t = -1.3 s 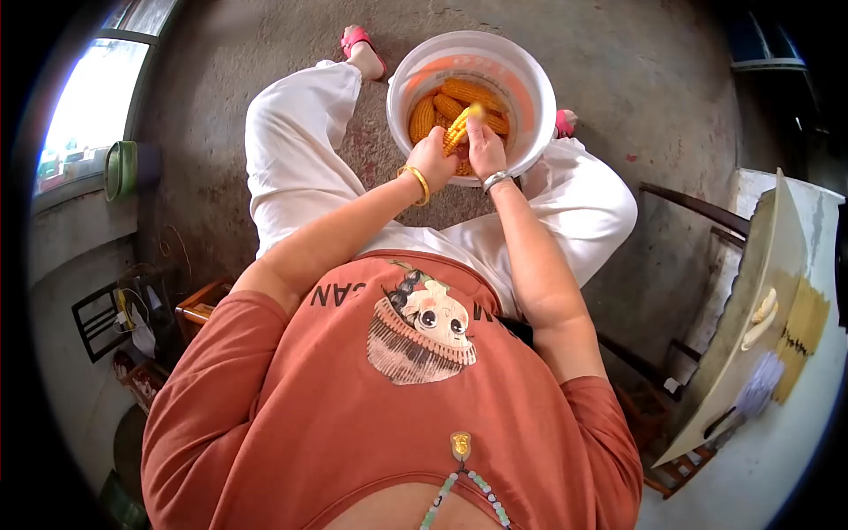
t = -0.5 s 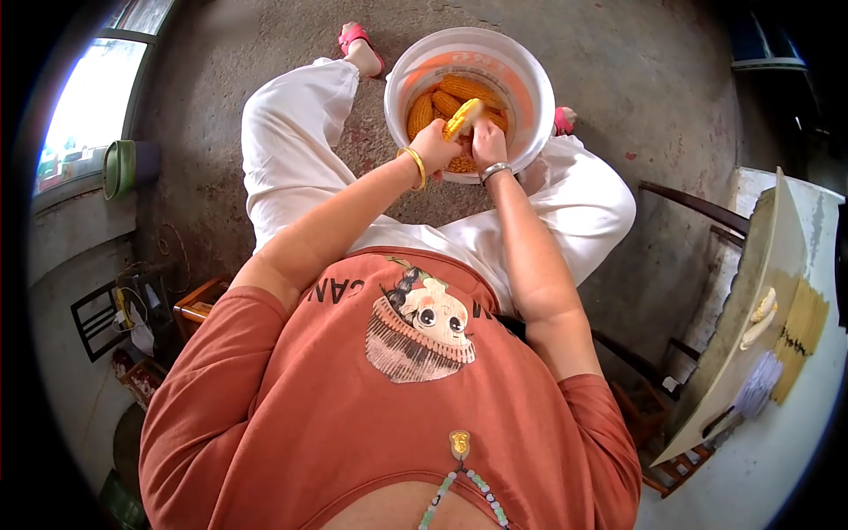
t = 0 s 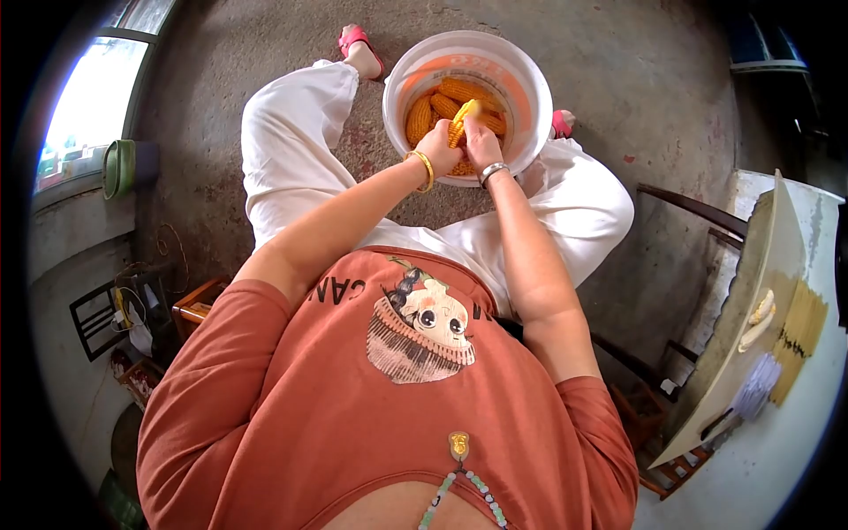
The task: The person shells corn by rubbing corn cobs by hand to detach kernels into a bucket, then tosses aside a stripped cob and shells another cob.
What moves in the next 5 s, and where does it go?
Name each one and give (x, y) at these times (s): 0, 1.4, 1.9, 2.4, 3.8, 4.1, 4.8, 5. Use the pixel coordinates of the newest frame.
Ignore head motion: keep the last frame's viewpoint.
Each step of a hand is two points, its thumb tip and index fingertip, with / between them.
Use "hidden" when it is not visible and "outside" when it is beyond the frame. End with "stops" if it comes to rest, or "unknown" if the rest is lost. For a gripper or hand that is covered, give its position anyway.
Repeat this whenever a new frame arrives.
left hand: (460, 148)/(451, 127) (460, 148)/(460, 130) (457, 137)/(463, 131) (450, 125)/(460, 126) (457, 123)/(458, 129) (456, 126)/(460, 131) (446, 116)/(459, 123) (447, 117)/(460, 122)
right hand: (467, 116)/(459, 131) (460, 122)/(456, 125) (467, 120)/(460, 123) (463, 126)/(474, 120) (463, 128)/(467, 127) (466, 126)/(472, 121) (454, 130)/(463, 127) (455, 130)/(463, 126)

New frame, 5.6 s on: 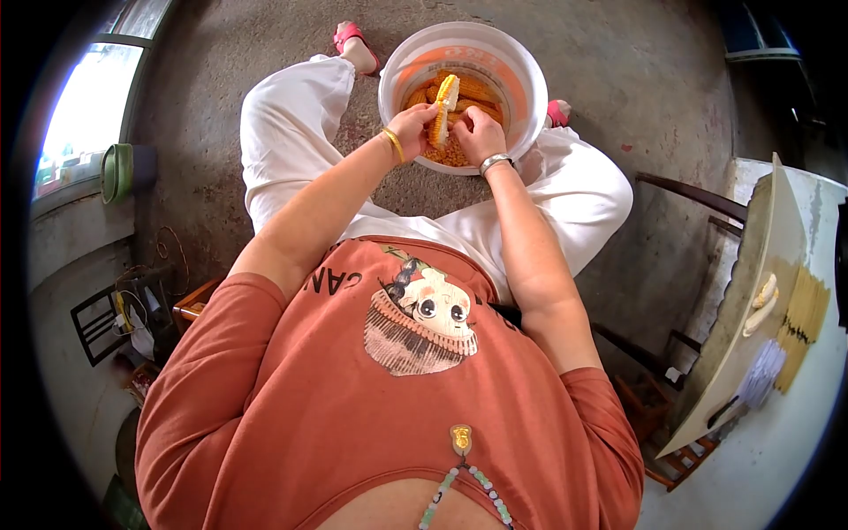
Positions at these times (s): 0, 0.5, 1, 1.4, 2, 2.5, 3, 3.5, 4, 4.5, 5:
left hand: (436, 105)/(444, 107) (442, 101)/(451, 112) (445, 103)/(455, 120) (440, 103)/(451, 118) (442, 103)/(454, 118) (437, 98)/(448, 112) (440, 103)/(448, 117) (431, 97)/(441, 106) (434, 100)/(445, 115) (440, 100)/(450, 116) (434, 96)/(444, 105)
right hand: (461, 120)/(464, 121) (444, 117)/(451, 123) (444, 125)/(450, 131) (449, 121)/(450, 129) (446, 120)/(453, 127) (439, 122)/(454, 129) (446, 125)/(453, 129) (456, 112)/(461, 123) (443, 121)/(454, 128) (446, 118)/(455, 129) (463, 109)/(470, 116)

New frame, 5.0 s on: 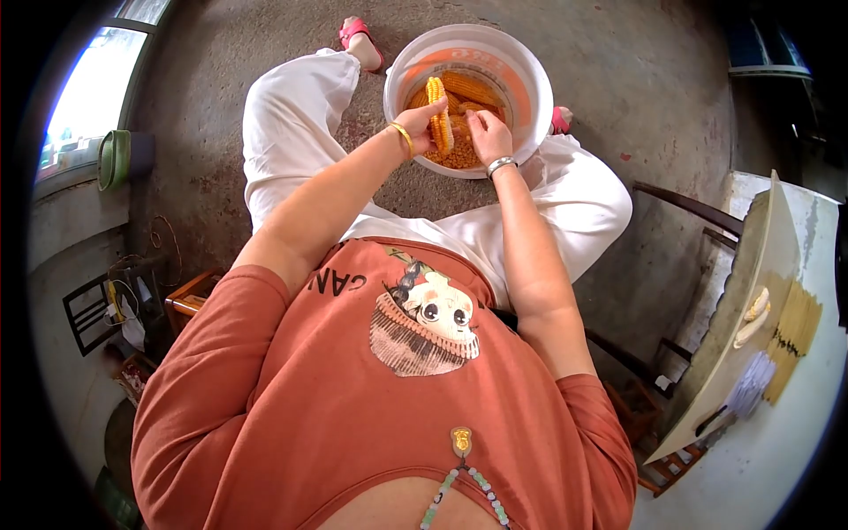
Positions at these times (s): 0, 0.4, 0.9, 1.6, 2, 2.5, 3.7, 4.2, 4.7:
partly shelled yellow corn cob: (440, 114) (436, 106) (474, 118) (472, 115) (471, 116) (476, 120) (468, 115) stops
left hand: (440, 97)/(449, 107) (436, 99)/(443, 109) (469, 114)/(465, 128) (468, 115)/(457, 132) (464, 112)/(457, 125) (469, 120)/(457, 131) (462, 110)/(459, 126) stops
right hand: (469, 112)/(475, 120) (451, 122)/(457, 124) (501, 98)/(485, 117) (499, 102)/(487, 112) (499, 104)/(486, 112) (502, 105)/(488, 116) (483, 105)/(483, 108) (480, 105)/(481, 104) (487, 104)/(480, 107)

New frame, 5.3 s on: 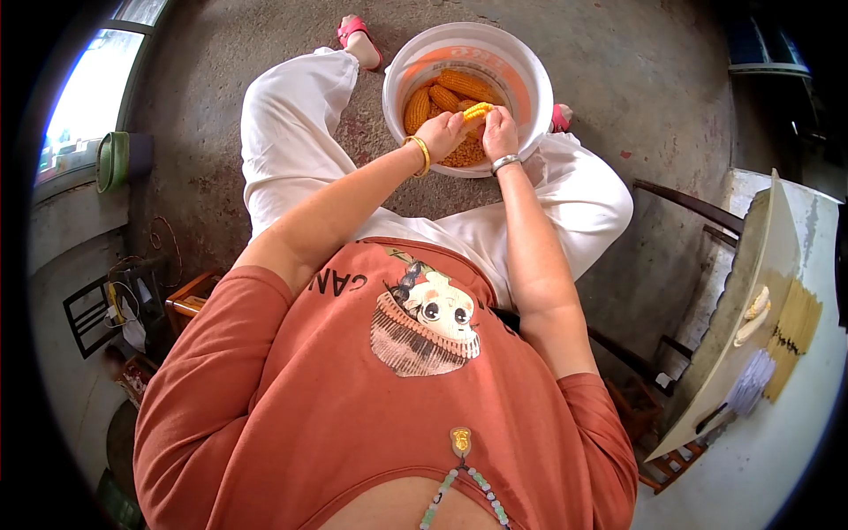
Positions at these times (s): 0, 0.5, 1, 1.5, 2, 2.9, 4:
left hand: (464, 116)/(457, 125) (464, 119)/(457, 127) (466, 126)/(457, 128) (462, 117)/(460, 125) (465, 120)/(463, 130) (456, 110)/(452, 119) (454, 102)/(465, 119)
right hand: (491, 104)/(488, 109) (494, 101)/(487, 111) (501, 101)/(492, 111) (503, 99)/(485, 110) (486, 102)/(476, 113) (471, 94)/(463, 110) (497, 97)/(487, 103)

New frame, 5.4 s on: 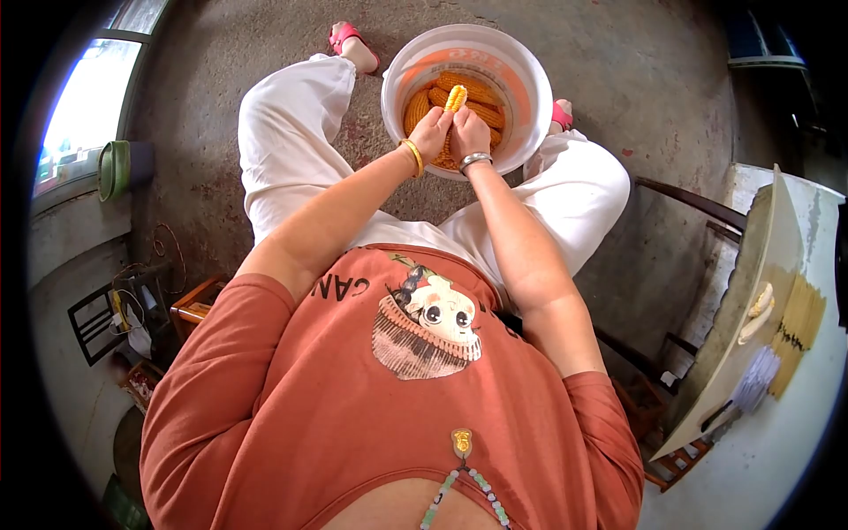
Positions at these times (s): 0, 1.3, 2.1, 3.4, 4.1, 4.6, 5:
partly shelled yellow corn cob: (452, 111) (435, 116) (434, 110) (441, 112) (439, 113) (432, 109) (431, 114)
left hand: (451, 111)/(456, 116) (428, 101)/(444, 107) (422, 99)/(440, 102) (434, 102)/(449, 107) (431, 103)/(448, 106) (418, 100)/(438, 103) (422, 101)/(439, 106)
right hand: (459, 106)/(456, 117) (442, 124)/(446, 133) (454, 113)/(445, 122) (452, 117)/(442, 131) (452, 118)/(442, 127) (462, 114)/(453, 128) (446, 132)/(448, 128)

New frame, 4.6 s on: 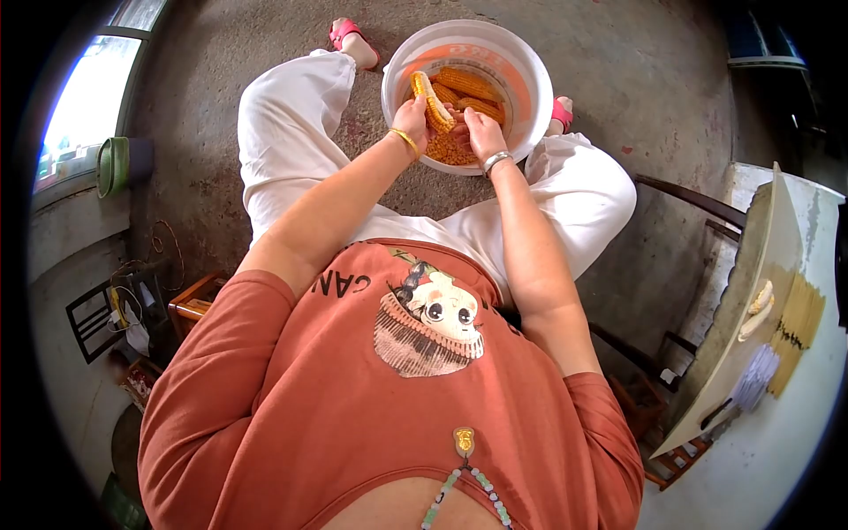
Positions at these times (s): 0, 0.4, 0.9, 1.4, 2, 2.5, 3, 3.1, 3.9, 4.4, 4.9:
right hand: (464, 109)/(454, 122) (447, 126)/(450, 122) (452, 121)/(455, 119) (449, 141)/(451, 131) (459, 120)/(463, 120) (454, 122)/(463, 132) (447, 119)/(457, 128) (448, 119)/(455, 129) (449, 118)/(457, 135) (458, 114)/(460, 124) (450, 120)/(458, 132)

